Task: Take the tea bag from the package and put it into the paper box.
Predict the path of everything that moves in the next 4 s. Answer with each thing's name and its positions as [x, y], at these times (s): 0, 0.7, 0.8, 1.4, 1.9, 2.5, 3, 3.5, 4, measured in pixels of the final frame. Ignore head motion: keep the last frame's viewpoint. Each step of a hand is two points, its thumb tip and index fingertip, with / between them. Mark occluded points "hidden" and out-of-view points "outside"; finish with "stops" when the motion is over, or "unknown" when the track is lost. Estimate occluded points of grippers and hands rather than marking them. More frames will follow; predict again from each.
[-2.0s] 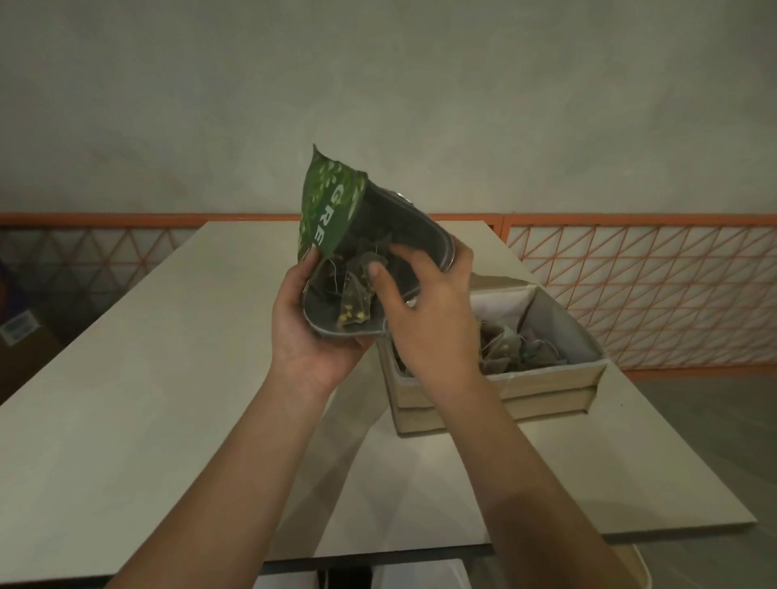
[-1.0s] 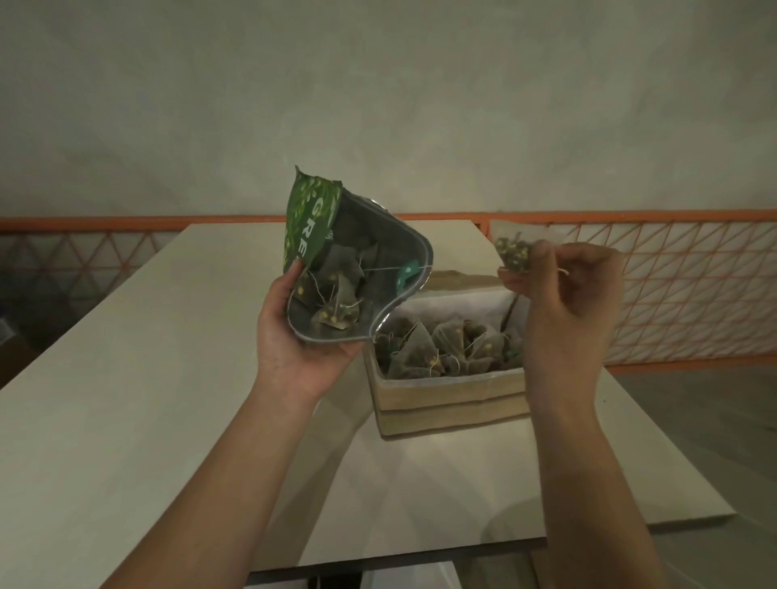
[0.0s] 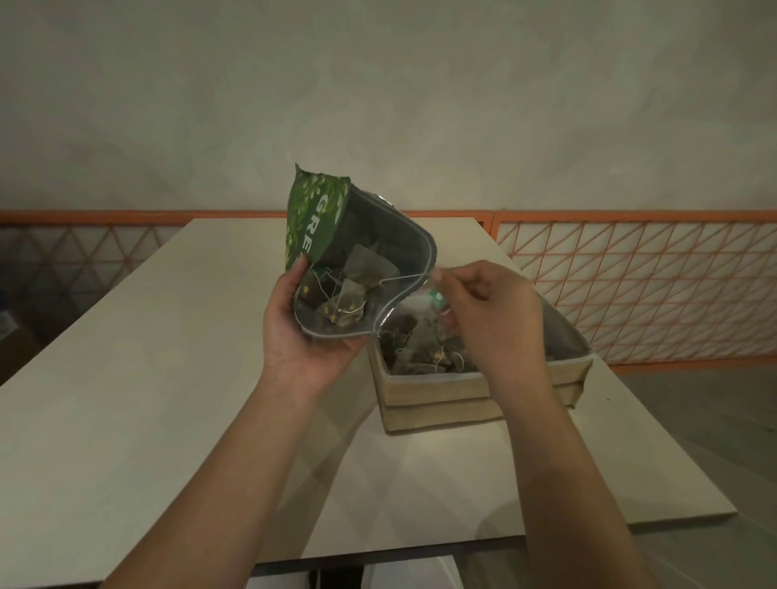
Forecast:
green foil tea pouch: [352, 255] [358, 253] [363, 252] [362, 251] [358, 248] [348, 247] [339, 247] [344, 231] [360, 242]
pyramid tea bag: [368, 267] [504, 297] [492, 318] hidden hidden hidden hidden hidden hidden
pyramid tea bag: [347, 304] [349, 301] [354, 300] [355, 298] [354, 310] [477, 265] [424, 317] hidden hidden
left hand: [316, 260]/[357, 248] [324, 259]/[356, 247] [328, 258]/[357, 248] [325, 257]/[362, 248] [325, 256]/[367, 250] [314, 251]/[351, 238] [305, 254]/[343, 239] [306, 244]/[351, 228] [333, 242]/[370, 237]
right hand: [435, 266]/[436, 275] [524, 205]/[518, 211] [512, 231]/[499, 242] [423, 276]/[424, 269] [340, 314]/[359, 302] [454, 270]/[473, 240] [420, 275]/[420, 279] [441, 231]/[432, 204] [440, 250]/[433, 230]

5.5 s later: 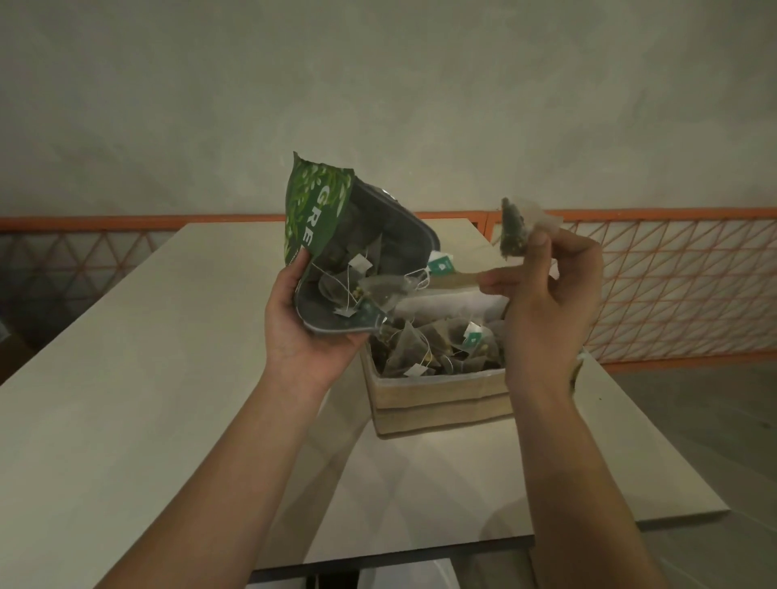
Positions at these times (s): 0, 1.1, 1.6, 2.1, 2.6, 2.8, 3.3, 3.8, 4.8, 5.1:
green foil tea pouch: [352, 247] [352, 247] [352, 245] [351, 244] [339, 242] stops
pyramid tea bag: [523, 227] [472, 342] hidden hidden hidden hidden hidden hidden hidden hidden
pyramid tea bag: hidden hidden hidden [354, 294] [333, 284] [340, 306] [461, 338] hidden hidden hidden
pyramid tea bag: hidden hidden hidden hidden hidden hidden hidden hidden [354, 293] [382, 274]
right hand: [546, 232]/[543, 236] [473, 347]/[459, 335] [444, 323]/[452, 333] [352, 299]/[360, 286] [361, 243]/[358, 245] [402, 230]/[395, 228] [471, 239]/[466, 241] [431, 298]/[430, 289] [353, 221]/[351, 222] [433, 180]/[430, 179]

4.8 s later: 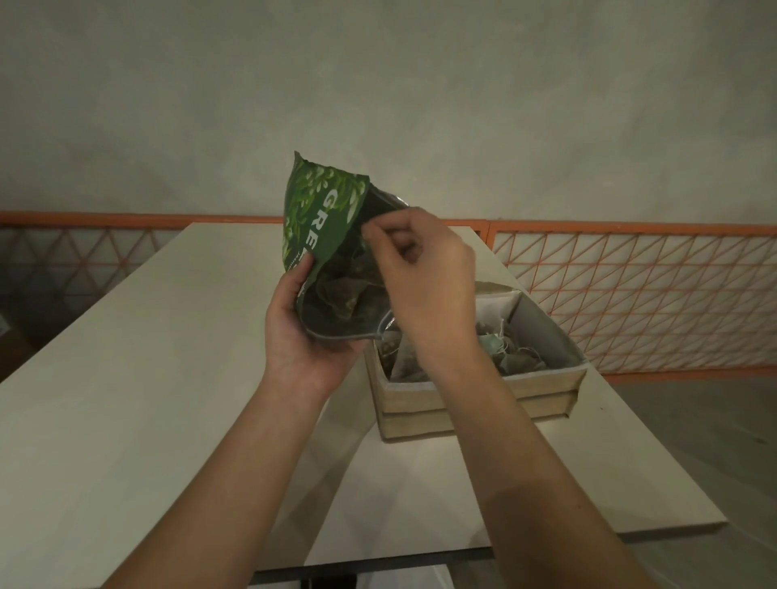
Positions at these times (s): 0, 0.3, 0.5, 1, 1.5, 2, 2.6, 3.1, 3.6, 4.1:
green foil tea pouch: [348, 247] [352, 248] [353, 249] [353, 250] [355, 251] [350, 247] [356, 250] [363, 245] [370, 234] [376, 237]
pyramid tea bag: [368, 298] [398, 280] [489, 279] [417, 337] hidden hidden hidden hidden hidden hidden
pyramid tea bag: [340, 299] [342, 296] [343, 297] [342, 296] [344, 298] [392, 257] [430, 341] hidden hidden hidden
pyramid tea bag: hidden hidden hidden hidden hidden [331, 289] [335, 289] [340, 283] [358, 294] [373, 296]
left hand: [318, 258]/[361, 247] [319, 256]/[361, 243] [319, 256]/[357, 243] [320, 257]/[362, 241] [324, 260]/[364, 250] [316, 256]/[358, 244] [324, 259]/[361, 245] [328, 251]/[368, 240] [343, 247]/[379, 238] [339, 247]/[384, 240]
right hand: [369, 228]/[367, 229] [451, 190]/[448, 189] [527, 180]/[521, 180] [447, 288]/[435, 289] [395, 279]/[385, 264] [392, 264]/[396, 264] [440, 317]/[438, 313] [442, 253]/[437, 230] [458, 262]/[459, 228] [376, 310]/[392, 293]

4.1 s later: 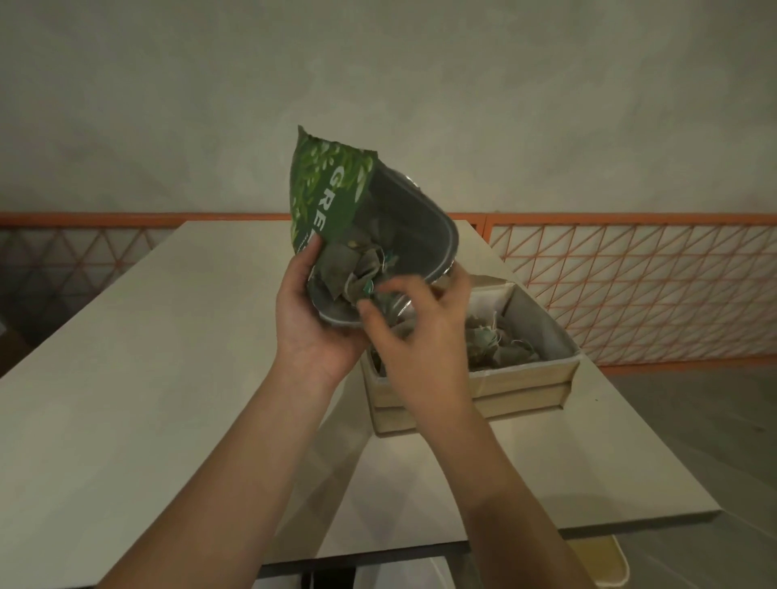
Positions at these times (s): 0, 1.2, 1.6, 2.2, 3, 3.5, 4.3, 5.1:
green foil tea pouch: [364, 231] [356, 243] [351, 240] [351, 240] [349, 243] [354, 244] [351, 234] [355, 243]
pyramid tea bag: [362, 290] [439, 333] hidden hidden hidden hidden hidden hidden
pyramid tea bag: [336, 268] [332, 279] [327, 278] [327, 298] [511, 259] [427, 335] hidden hidden
pyramid tea bag: hidden hidden hidden hidden [345, 287] [350, 289] [353, 291] [478, 232]
left hand: [327, 241]/[372, 233] [325, 253]/[358, 241] [314, 248]/[352, 236] [310, 259]/[354, 248] [316, 252]/[352, 237] [323, 254]/[357, 238] stops
right hand: [364, 304]/[381, 287] [446, 320]/[441, 321] [436, 289]/[427, 290] [311, 298]/[329, 288] [500, 250]/[505, 228] [436, 338]/[429, 345] [354, 289]/[359, 288] [500, 221]/[498, 200]

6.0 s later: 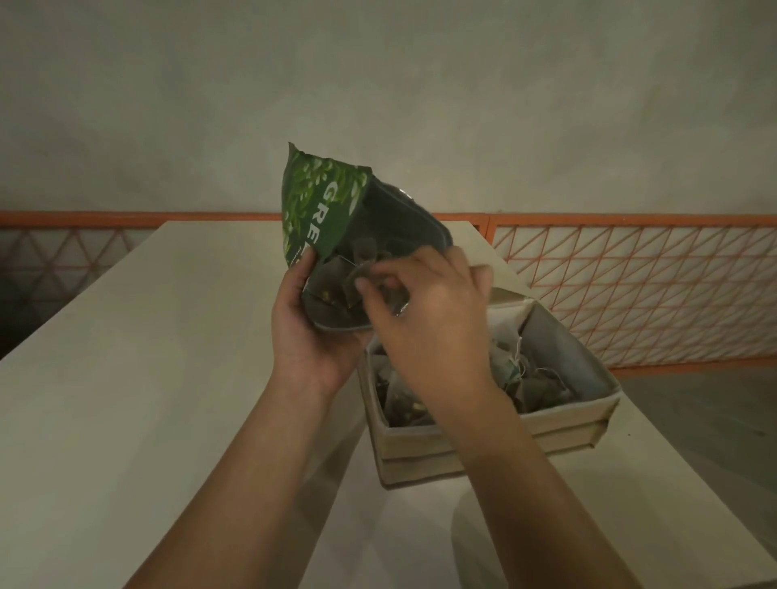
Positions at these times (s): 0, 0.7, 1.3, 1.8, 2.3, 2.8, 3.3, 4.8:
pyramid tea bag: [364, 285] [432, 326] [453, 329] [401, 382] [404, 389] stops
pyramid tea bag: hidden [352, 258] [361, 275] [356, 273] [351, 278] [349, 286] [347, 285] [367, 290]
left hand: [320, 253]/[366, 245] [312, 258]/[346, 245] [318, 263]/[352, 247] stops
right hand: [361, 278]/[372, 273] [435, 310]/[445, 306] [470, 329]/[474, 315] [395, 363]/[409, 406] [420, 302]/[419, 278] [470, 295]/[458, 300] [439, 322]/[452, 297] [430, 210]/[424, 213]

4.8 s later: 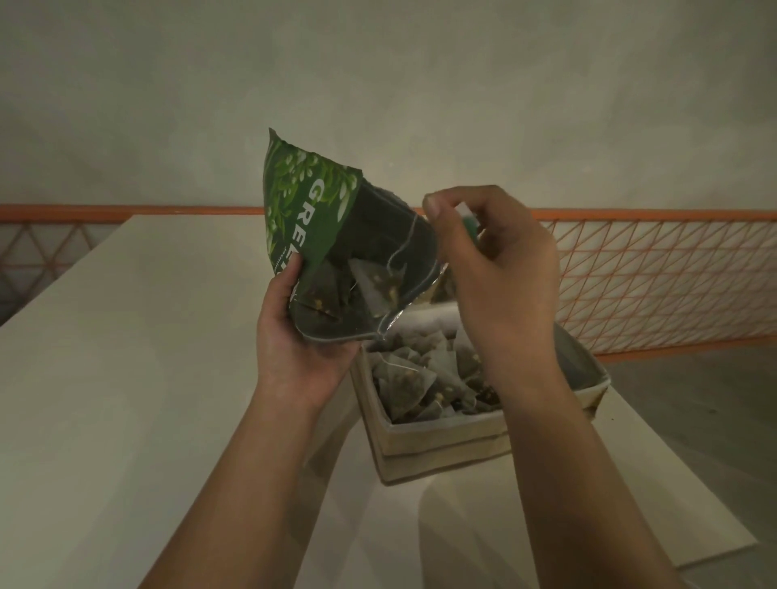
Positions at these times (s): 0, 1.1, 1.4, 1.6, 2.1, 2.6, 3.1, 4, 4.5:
pyramid tea bag: [378, 285] [449, 369] hidden hidden hidden hidden hidden hidden hidden
pyramid tea bag: [318, 294] [323, 293] [327, 297] [324, 309] [416, 281] [431, 314] hidden hidden hidden
pyramid tea bag: hidden hidden hidden hidden [327, 275] [324, 271] [324, 274] [347, 292] [476, 263]
right hand: [434, 203]/[427, 206] [459, 297]/[448, 292] [335, 289]/[330, 268] [314, 297]/[332, 284] [406, 288]/[423, 248] [438, 306]/[439, 304] [423, 303]/[413, 301] [350, 294]/[337, 269] [471, 261]/[478, 233]

